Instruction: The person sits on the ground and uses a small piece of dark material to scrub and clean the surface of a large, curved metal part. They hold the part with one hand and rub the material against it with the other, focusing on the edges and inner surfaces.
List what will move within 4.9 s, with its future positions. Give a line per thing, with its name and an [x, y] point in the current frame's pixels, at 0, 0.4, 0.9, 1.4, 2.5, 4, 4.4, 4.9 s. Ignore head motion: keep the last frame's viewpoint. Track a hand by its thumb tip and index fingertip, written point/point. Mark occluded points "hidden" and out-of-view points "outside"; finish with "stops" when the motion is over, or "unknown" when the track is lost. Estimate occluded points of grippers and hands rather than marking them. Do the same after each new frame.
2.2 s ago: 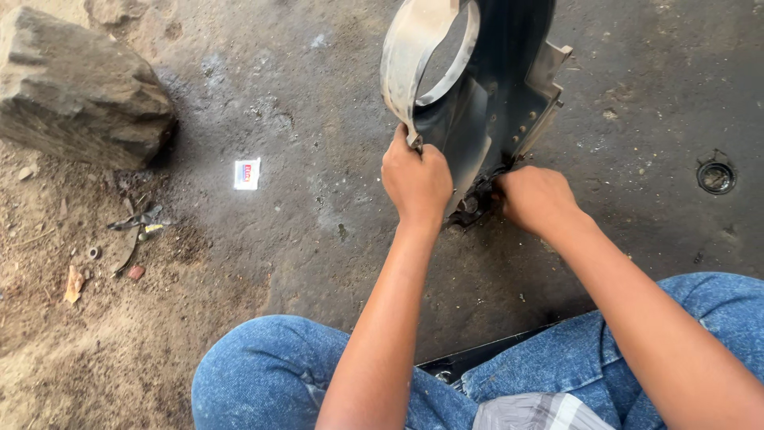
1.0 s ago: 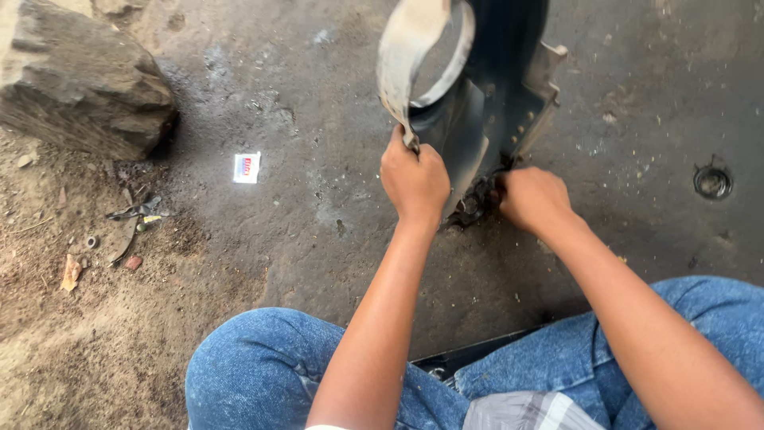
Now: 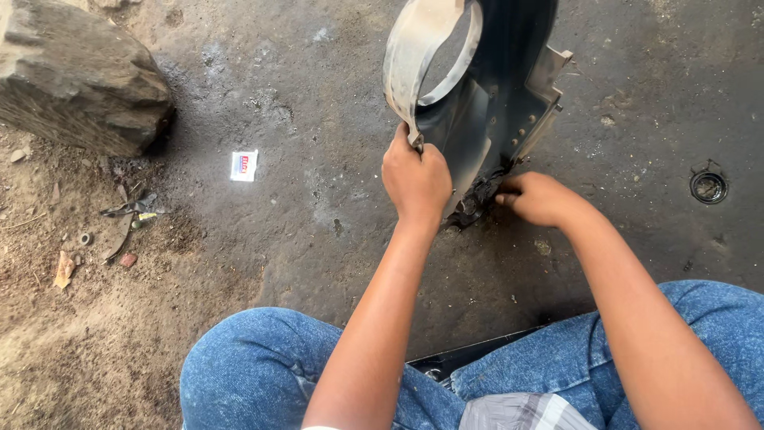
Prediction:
small dark scrubbing rag: [481, 197] [482, 196] [479, 197] [497, 192] [484, 200] [481, 210] [479, 212] [490, 186]
left hand: [422, 147]/[411, 119] [420, 147]/[406, 120] [420, 146]/[410, 122] [420, 146]/[411, 122] [423, 145]/[419, 122] [432, 153]/[427, 134] [429, 151]/[422, 130] [414, 146]/[407, 120]
right hand: [500, 197]/[500, 190] [498, 207]/[502, 194] [494, 208]/[488, 187] [538, 199]/[526, 182] [511, 206]/[515, 200] [494, 198]/[491, 213] [493, 202]/[492, 205] [512, 174]/[509, 179]

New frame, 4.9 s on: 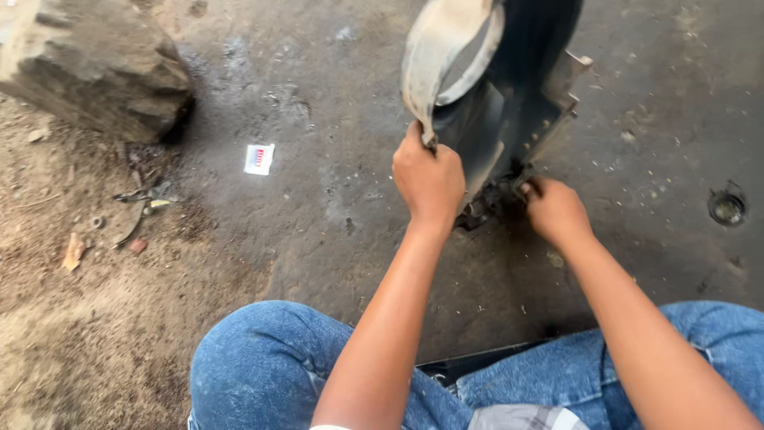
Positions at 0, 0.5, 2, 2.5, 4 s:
large curved metal housing with round opening: [492, 93] [511, 97] [530, 97] [529, 96] [502, 89]
small dark scrubbing rag: [501, 197] [495, 201] [484, 210] [484, 210] [503, 200]
left hand: [435, 150]/[429, 124] [442, 149]/[439, 122] [457, 148]/[458, 132] [456, 149]/[457, 131] [442, 149]/[438, 128]
right hand: [525, 187]/[521, 191] [515, 193]/[519, 193] [504, 207]/[508, 207] [502, 210]/[506, 214] [535, 175]/[540, 190]

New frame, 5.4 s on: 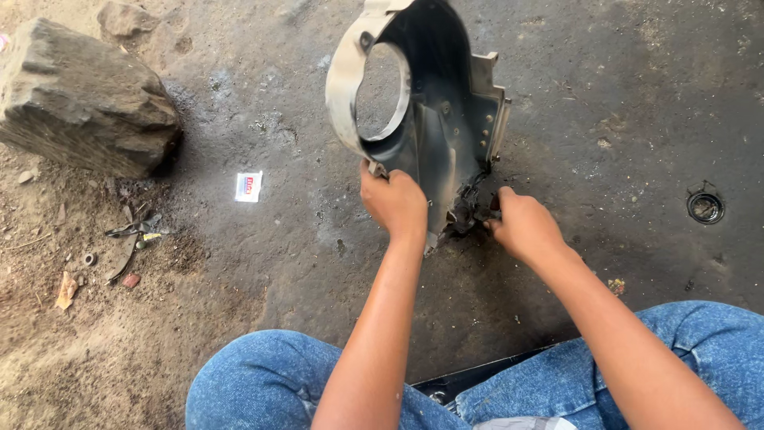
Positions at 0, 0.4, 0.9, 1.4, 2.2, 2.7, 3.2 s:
right hand: [492, 221]/[505, 207] [490, 229]/[481, 221] [504, 236]/[499, 219] [485, 212]/[492, 214] [481, 216]/[488, 216] [487, 217]/[493, 220] [470, 211]/[474, 217]

